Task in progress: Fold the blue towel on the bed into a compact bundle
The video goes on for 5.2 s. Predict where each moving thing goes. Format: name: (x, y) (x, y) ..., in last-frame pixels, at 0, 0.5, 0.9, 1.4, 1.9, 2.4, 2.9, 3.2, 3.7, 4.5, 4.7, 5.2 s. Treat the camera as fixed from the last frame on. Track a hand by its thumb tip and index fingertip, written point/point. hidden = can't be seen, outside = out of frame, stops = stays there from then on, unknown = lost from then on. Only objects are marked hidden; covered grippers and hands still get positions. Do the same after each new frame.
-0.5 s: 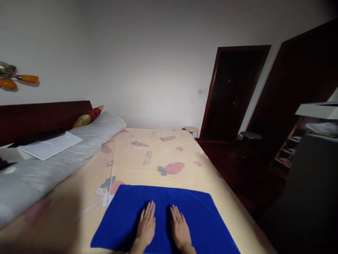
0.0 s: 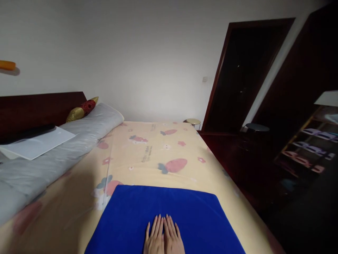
blue towel: (164, 215) (164, 215) (164, 211) (164, 214) (164, 218) (165, 207) stops

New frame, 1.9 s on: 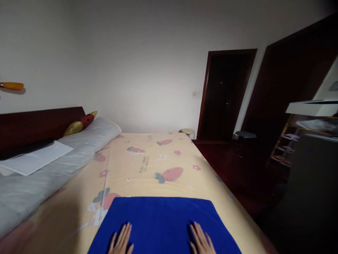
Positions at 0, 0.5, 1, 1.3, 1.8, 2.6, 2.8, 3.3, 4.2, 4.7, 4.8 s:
blue towel: (163, 229) (163, 218) (163, 215) stops
left hand: (129, 244)/(132, 227) (130, 212)/(130, 202) (122, 211)/(122, 201) stops
right hand: (192, 242)/(191, 226) (191, 214)/(192, 203) (202, 213)/(205, 201) stops

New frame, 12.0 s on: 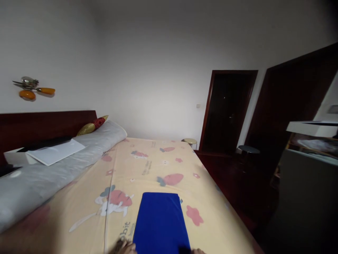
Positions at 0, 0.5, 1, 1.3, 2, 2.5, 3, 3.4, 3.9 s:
blue towel: hidden (162, 225) (162, 224) (162, 218) (161, 212) (161, 209) (161, 226) (162, 231) (160, 230)

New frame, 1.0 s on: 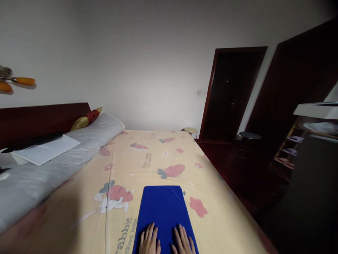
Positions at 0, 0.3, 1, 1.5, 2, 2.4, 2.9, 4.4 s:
blue towel: (164, 217) (165, 210) (164, 205) (163, 201) (163, 220) (165, 225) stops
left hand: (154, 242)/(159, 226) (153, 226)/(160, 213) (150, 197)/(150, 188) (151, 208)/(154, 198) (150, 251)/(157, 236) outside/(152, 250) outside outside/(141, 248)
right hand: (172, 243)/(173, 228) (161, 229)/(159, 218) (173, 197)/(175, 189) (173, 207)/(174, 197) unknown

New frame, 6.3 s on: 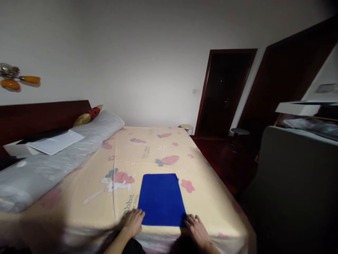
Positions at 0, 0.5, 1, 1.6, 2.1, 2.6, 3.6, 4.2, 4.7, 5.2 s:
left hand: (139, 227)/(144, 213) (136, 224)/(141, 220) (137, 224)/(139, 221) (150, 225)/(160, 218) (155, 228)/(160, 218) (154, 224)/(155, 216) (149, 226)/(153, 215) (139, 221)/(148, 213) (148, 229)/(155, 215) (153, 228)/(159, 216)
right hand: (188, 226)/(182, 221) (189, 225)/(185, 224) (191, 225)/(185, 217) (182, 227)/(178, 223) (182, 246)/(170, 222) (182, 234)/(176, 217) (183, 226)/(178, 217) (186, 224)/(181, 221) (188, 225)/(180, 218) (172, 234)/(167, 218)

